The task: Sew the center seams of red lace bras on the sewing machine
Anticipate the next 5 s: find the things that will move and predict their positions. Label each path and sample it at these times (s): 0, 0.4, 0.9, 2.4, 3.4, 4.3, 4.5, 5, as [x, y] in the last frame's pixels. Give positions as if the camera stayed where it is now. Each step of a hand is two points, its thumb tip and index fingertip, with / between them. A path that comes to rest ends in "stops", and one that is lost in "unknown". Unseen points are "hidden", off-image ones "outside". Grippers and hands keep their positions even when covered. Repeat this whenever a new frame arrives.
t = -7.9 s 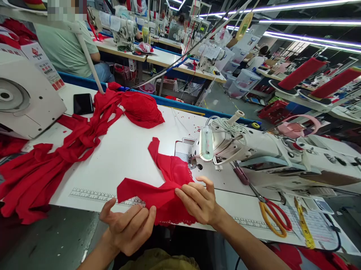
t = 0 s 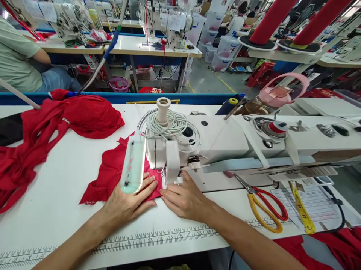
red lace bra: [118, 174] [119, 169] [118, 162] [123, 214] [129, 205] [127, 205] [125, 206] [126, 208]
left hand: [153, 200]/[156, 183] [150, 192]/[155, 177] [149, 183]/[153, 174] [144, 197]/[137, 210] [152, 192]/[159, 184] [152, 191]/[158, 179] [153, 191]/[158, 180] [152, 198]/[158, 191]
right hand: [164, 194]/[162, 194] [167, 189]/[158, 183] [167, 183]/[161, 180] [156, 200]/[154, 199] [167, 211]/[161, 206] [165, 205]/[160, 200] [165, 204]/[161, 201] [166, 177]/[165, 179]

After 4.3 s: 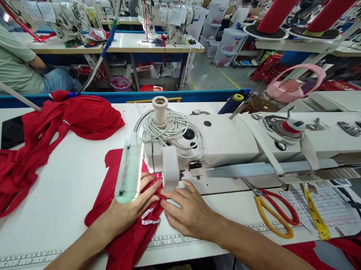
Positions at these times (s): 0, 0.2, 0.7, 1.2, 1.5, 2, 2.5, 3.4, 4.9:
left hand: [154, 194]/[159, 181] [154, 194]/[159, 183] [153, 201]/[159, 194] [150, 201]/[159, 195] [150, 202]/[159, 195] [144, 200]/[157, 195] stops
right hand: [167, 209]/[162, 203] [167, 208]/[162, 204] [167, 179]/[166, 181] [166, 180]/[169, 185] [175, 180]/[177, 186] [172, 178]/[173, 183] [170, 185]/[167, 189] [167, 183]/[166, 187] [175, 187]/[176, 197]

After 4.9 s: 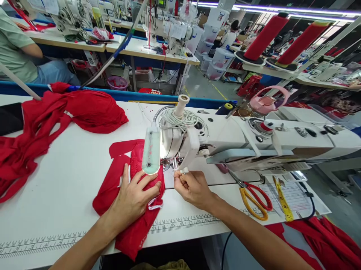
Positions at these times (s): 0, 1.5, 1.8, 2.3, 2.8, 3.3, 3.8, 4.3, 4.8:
red lace bra: [130, 197] [135, 198] [133, 198] [135, 198] [134, 197] [134, 197] [135, 198] [131, 192] [134, 185]
left hand: [146, 188]/[159, 185] [153, 166]/[152, 167] [153, 164]/[152, 167] [154, 164]/[152, 166] [153, 165]/[151, 166] [147, 159]/[147, 161] [151, 175]/[154, 176] [152, 184]/[152, 191] [158, 196]/[163, 192]

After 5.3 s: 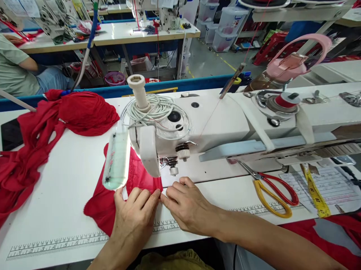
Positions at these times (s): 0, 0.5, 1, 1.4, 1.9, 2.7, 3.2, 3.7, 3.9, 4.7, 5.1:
red lace bra: [125, 187] [125, 188] [120, 192] [120, 193] [119, 193] [119, 191] [118, 193] [117, 184] [118, 179] [124, 182] [123, 181]
left hand: [152, 198]/[159, 190] [151, 200]/[159, 191] [155, 183]/[154, 180] [152, 182]/[152, 183] [147, 176]/[154, 174] [147, 174]/[156, 174] [146, 179]/[156, 171] [146, 171]/[155, 170] [145, 176]/[148, 176] [151, 189]/[157, 185] [150, 188]/[158, 183]
right hand: [172, 202]/[164, 199] [172, 202]/[163, 198] [171, 198]/[157, 193] [171, 196]/[158, 192] [167, 194]/[157, 189] [167, 196]/[156, 188] [164, 196]/[155, 188] [160, 196]/[157, 183] [160, 197]/[157, 183] [165, 192]/[161, 187] [167, 191]/[161, 189]

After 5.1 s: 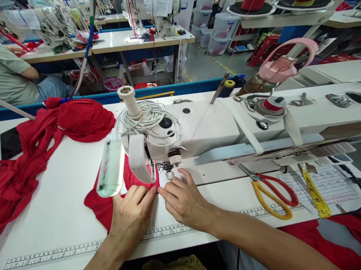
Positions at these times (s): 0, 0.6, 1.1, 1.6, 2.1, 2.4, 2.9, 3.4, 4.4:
red lace bra: [121, 187] [122, 187] [119, 191] [117, 195] [115, 192] [116, 187] [114, 178] [114, 172] [112, 171]
left hand: [149, 193]/[156, 188] [151, 191]/[158, 186] [156, 198]/[158, 188] [157, 199]/[155, 182] [156, 195]/[156, 179] [154, 189]/[156, 176] [152, 185]/[156, 177] [150, 181]/[151, 183] [146, 179]/[153, 178]
right hand: [165, 196]/[160, 194] [167, 196]/[160, 193] [167, 192]/[156, 187] [164, 193]/[160, 192] [163, 191]/[161, 193] [164, 186]/[164, 190] [166, 181]/[168, 187] [164, 180]/[160, 177] [163, 182]/[159, 178]

